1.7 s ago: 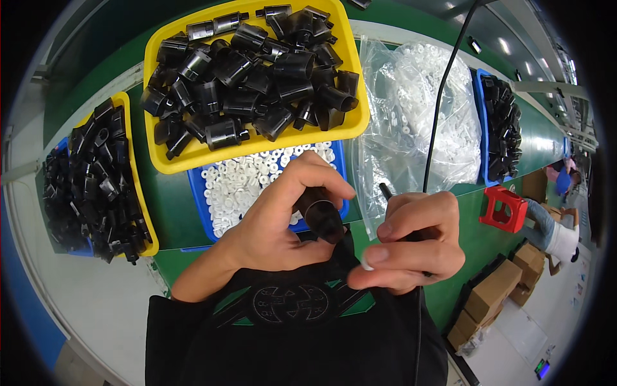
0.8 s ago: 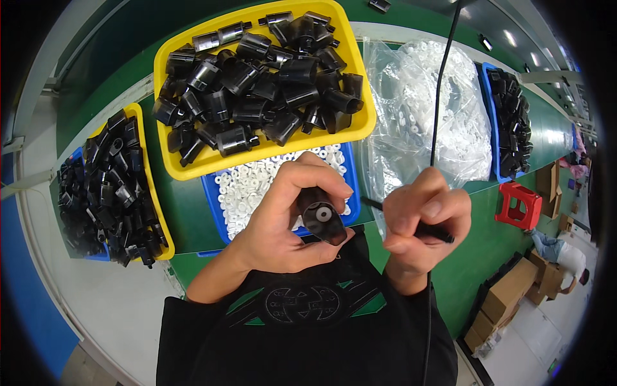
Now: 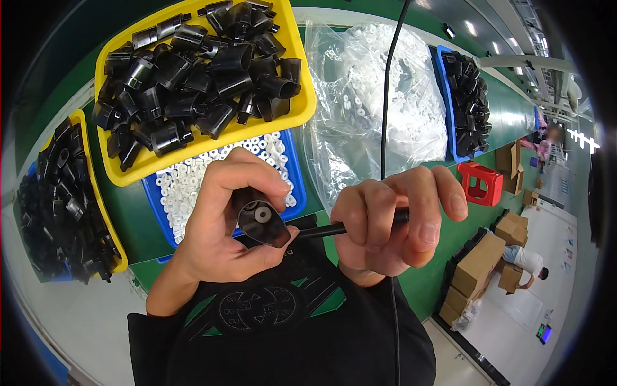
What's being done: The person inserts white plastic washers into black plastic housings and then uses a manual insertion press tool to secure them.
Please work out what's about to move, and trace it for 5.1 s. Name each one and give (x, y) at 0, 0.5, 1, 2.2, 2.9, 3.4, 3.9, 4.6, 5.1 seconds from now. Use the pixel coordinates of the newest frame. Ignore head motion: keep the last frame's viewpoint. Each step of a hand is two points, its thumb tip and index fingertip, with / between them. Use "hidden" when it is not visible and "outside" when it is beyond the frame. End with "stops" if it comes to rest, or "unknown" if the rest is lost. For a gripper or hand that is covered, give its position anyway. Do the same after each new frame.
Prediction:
black rod press tool: (339, 229) (332, 217) (355, 229) (329, 238) (326, 262) (321, 296) (298, 242) (261, 258) hidden
black plastic housing: (260, 219) (258, 223) (291, 195) (266, 222) (263, 222) (251, 212) (239, 201) (243, 224) (240, 244)
left hand: (291, 239)/(278, 187) (303, 242)/(278, 207) (262, 219)/(242, 134) (276, 229)/(290, 180) (286, 232)/(284, 202) (280, 225)/(286, 193) (259, 219)/(250, 165) (279, 244)/(272, 203) (273, 225)/(271, 210)
right hand: (404, 270)/(455, 208) (402, 285)/(422, 248) (289, 216)/(303, 172) (269, 241)/(265, 196) (451, 318)/(361, 310) (355, 322)/(301, 292) (400, 378)/(405, 334) (338, 373)/(367, 333) (399, 327)/(347, 309)

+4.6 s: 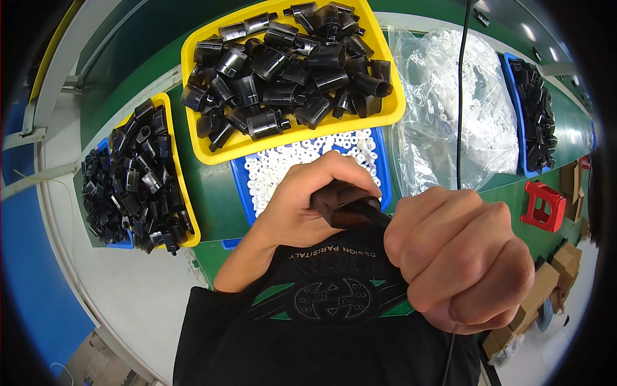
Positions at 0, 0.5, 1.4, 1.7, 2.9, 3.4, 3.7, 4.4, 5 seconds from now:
black rod press tool: (382, 219) hidden hidden (443, 211) (396, 173) (386, 182) (377, 190) (362, 196) (364, 188)
black plastic housing: (344, 205) (340, 218) (332, 199) (301, 164) outside stops
black plastic housing: hidden hidden hidden hidden (317, 18) (293, 86) (285, 146) (300, 168) (306, 168)
left hand: (369, 230)/(371, 188) (367, 211)/(373, 193) (362, 205)/(361, 183) (332, 179)/(320, 147) (335, 30)/(315, 14) (309, 101)/(282, 63) (295, 165)/(268, 116) (306, 188)/(287, 139) (316, 190)/(299, 130)
right hand: (444, 323)/(455, 304) (487, 292)/(440, 281) (522, 268)/(447, 260) (549, 312)/(509, 291) (348, 166)/(347, 158) (351, 167)/(352, 163) (348, 175)/(348, 168) (312, 197)/(302, 160) (325, 194)/(320, 151)

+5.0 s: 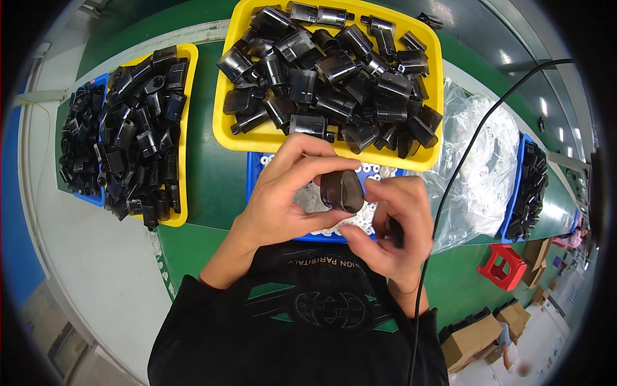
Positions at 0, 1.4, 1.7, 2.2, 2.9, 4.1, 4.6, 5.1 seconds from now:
black rod press tool: (395, 232) (442, 284) (432, 236) (439, 257) (450, 299) hidden (472, 285) (440, 272)
black plastic housing: (341, 191) (379, 219) (380, 191) (349, 211) (354, 214) (366, 207) (372, 253) (352, 234)
left hand: (337, 212)/(354, 155) (377, 243)/(371, 209) (381, 216)/(379, 178) (370, 227)/(365, 194) (380, 233)/(362, 198) (379, 246)/(380, 179) (390, 266)/(395, 215) (360, 265)/(374, 227)
right hand: (351, 222)/(369, 185) (473, 304)/(416, 278) (481, 245)/(441, 217) (500, 321)/(432, 317) (493, 329)/(392, 303) (359, 212)/(361, 210) (531, 310)/(521, 311) (546, 292)/(468, 330)

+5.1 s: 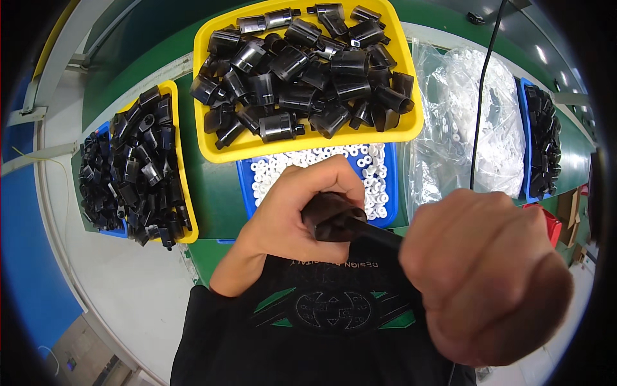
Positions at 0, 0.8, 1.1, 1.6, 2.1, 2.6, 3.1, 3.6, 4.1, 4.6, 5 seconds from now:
black rod press tool: (384, 237) hidden hidden (360, 275) (404, 282) (437, 285) (414, 252) (399, 230) (399, 235) (427, 223) (446, 214)
black plastic housing: (333, 218) (340, 210) (338, 219) (301, 233) (310, 235) (268, 247) (306, 239) (345, 197) (347, 200) (375, 200) (348, 197)
left hand: (350, 249)/(353, 206) (367, 247)/(356, 203) (370, 241)/(352, 201) (318, 276)/(318, 227) (319, 275)/(317, 223) (300, 283)/(285, 230) (331, 275)/(333, 161) (314, 235)/(315, 136) (310, 221)/(320, 155) (273, 228)/(273, 182) (284, 241)/(288, 212)
right hand: (555, 249)/(461, 315) (397, 291)/(410, 291) (378, 277)/(403, 293) (436, 359)/(432, 352) (324, 325)/(386, 328) (488, 371)/(480, 353) (318, 265)/(312, 219) (346, 216)/(353, 177) (344, 218)/(355, 182) (369, 204)/(389, 201) (345, 206)/(368, 198)

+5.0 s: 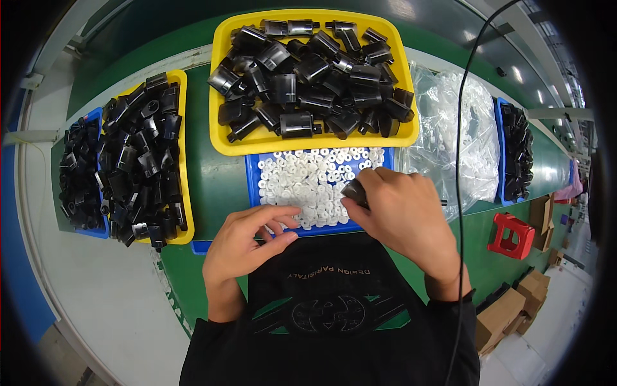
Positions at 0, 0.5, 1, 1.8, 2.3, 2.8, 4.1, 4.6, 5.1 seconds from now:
black rod press tool: (443, 203) hidden hidden hidden hidden (418, 201) (409, 205) (369, 188) hidden
black plastic housing: (356, 193) (383, 192) (351, 209) (292, 176) (347, 147) (358, 186) (349, 199) (358, 203) (338, 193)
left hand: (291, 239)/(296, 209) (314, 257)/(313, 252) (349, 226)/(348, 193) (291, 184)/(290, 159) (340, 164)/(361, 131) (340, 194)/(363, 160) (354, 205)/(359, 185) (353, 206)/(364, 184) (342, 206)/(344, 175)
right hand: (353, 201)/(374, 193) (381, 194)/(396, 184) (349, 226)/(353, 186) (360, 167)/(363, 162) (398, 194)/(409, 178) (369, 205)/(382, 177) (499, 255)/(488, 257) (457, 219)/(430, 232) (439, 220)/(399, 220)

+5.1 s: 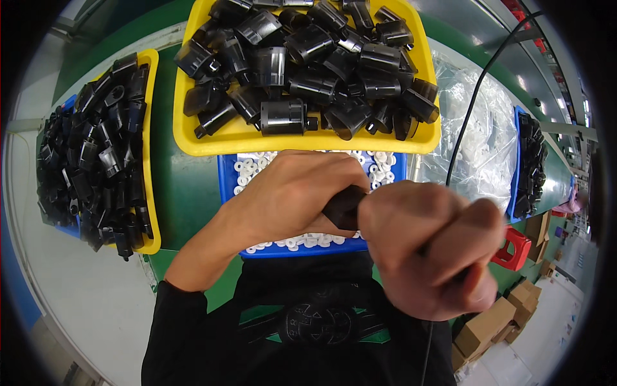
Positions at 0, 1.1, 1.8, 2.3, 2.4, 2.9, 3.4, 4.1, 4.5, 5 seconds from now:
black rod press tool: hidden (398, 190) (401, 190) (425, 198) (426, 202) (437, 227) (412, 221) (440, 201) (438, 236) (432, 240)
black plastic housing: (345, 207) outside outside outside outside outside hidden hidden hidden hidden
black plastic housing: (308, 43) hidden hidden (371, 63) (360, 91) (372, 187) (361, 189) (394, 232) (394, 191) (382, 206)
white plastic washer: hidden hidden hidden hidden hidden (412, 217) (390, 242) (389, 209) (388, 192) hidden
left hand: (349, 228)/(358, 190) outside (318, 50)/(314, 26) (329, 96)/(344, 41) (332, 126)/(344, 52) (342, 218)/(390, 161) (336, 212)/(322, 159) (338, 193)/(346, 133) (326, 179)/(318, 152) (321, 181)/(305, 151)
right hand: (496, 303)/(434, 281) (349, 199)/(352, 192) (349, 199)/(354, 190) (363, 195)/(370, 181) (369, 196)/(377, 184) (392, 225)/(415, 203) (358, 249)/(397, 219) (371, 265)/(428, 234) (377, 218)/(412, 179) (371, 232)/(400, 190)

